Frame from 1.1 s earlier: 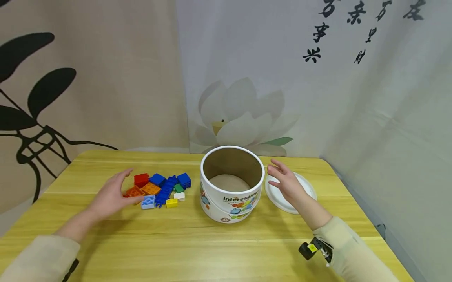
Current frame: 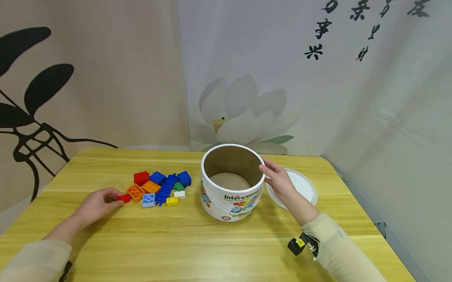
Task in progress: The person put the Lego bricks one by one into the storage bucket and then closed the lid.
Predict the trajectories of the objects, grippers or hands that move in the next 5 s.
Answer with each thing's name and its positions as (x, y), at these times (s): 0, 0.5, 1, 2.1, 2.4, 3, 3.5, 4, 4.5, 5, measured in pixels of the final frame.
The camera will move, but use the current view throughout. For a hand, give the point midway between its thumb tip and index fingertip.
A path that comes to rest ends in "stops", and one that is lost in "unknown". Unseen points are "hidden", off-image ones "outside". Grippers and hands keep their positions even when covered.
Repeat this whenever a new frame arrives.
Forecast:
small red brick: (124, 198) (121, 194) (126, 186) (173, 161) (190, 156) (220, 154) (225, 173) (239, 187) stops
left hand: (120, 200) (118, 195) (122, 187) (168, 163) (186, 158) (216, 156) (222, 158) (172, 154) (136, 173) (133, 189)

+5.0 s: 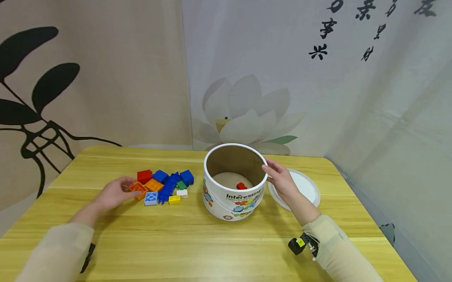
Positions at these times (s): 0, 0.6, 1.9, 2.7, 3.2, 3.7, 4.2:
orange square brick: (138, 190) (135, 189) (158, 164) (193, 152) (218, 152) (232, 157) (239, 179)
left hand: (136, 187) (134, 189) (156, 162) (191, 150) (215, 151) (228, 155) (217, 149)

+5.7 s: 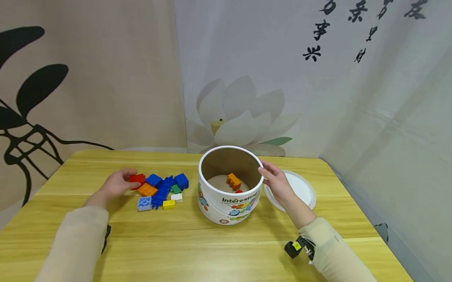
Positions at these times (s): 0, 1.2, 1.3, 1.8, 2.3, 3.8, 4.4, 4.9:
large red brick: (137, 180) (136, 171) (138, 169) (157, 159) (180, 153) (223, 176) (219, 184) (219, 184)
left hand: (136, 179) (135, 169) (137, 167) (156, 157) (178, 152) (221, 166) (181, 161) (157, 171)

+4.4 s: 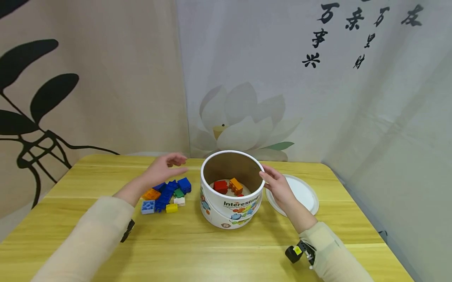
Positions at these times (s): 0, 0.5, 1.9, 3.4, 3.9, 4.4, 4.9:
dark blue square brick: (160, 186) (160, 186) (156, 177) (183, 156) (200, 158) (220, 167) hidden
left hand: (184, 165) (161, 174) (154, 174) (179, 149) (197, 152) (217, 161) (211, 161)

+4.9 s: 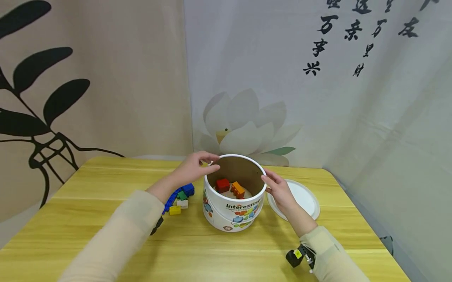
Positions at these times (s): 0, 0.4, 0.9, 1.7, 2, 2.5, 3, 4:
orange flat brick: (155, 196) (155, 196) (155, 196) (140, 199) (141, 195) (154, 176) (178, 161) (225, 169)
left hand: (214, 163) (174, 167) (155, 185) (139, 195) (140, 190) (152, 172) (175, 157) (223, 166)

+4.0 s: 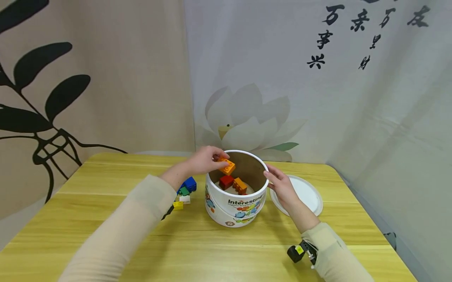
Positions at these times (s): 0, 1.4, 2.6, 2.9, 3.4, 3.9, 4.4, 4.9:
orange flat brick: (227, 166) (221, 186) stops
light blue brick: (154, 204) (154, 204) (154, 202) (154, 197) (158, 188) (166, 177) (181, 165) (202, 159)
left hand: (224, 162) (157, 188) (155, 202) (155, 197) (158, 189) (166, 179) (179, 168) (200, 162)

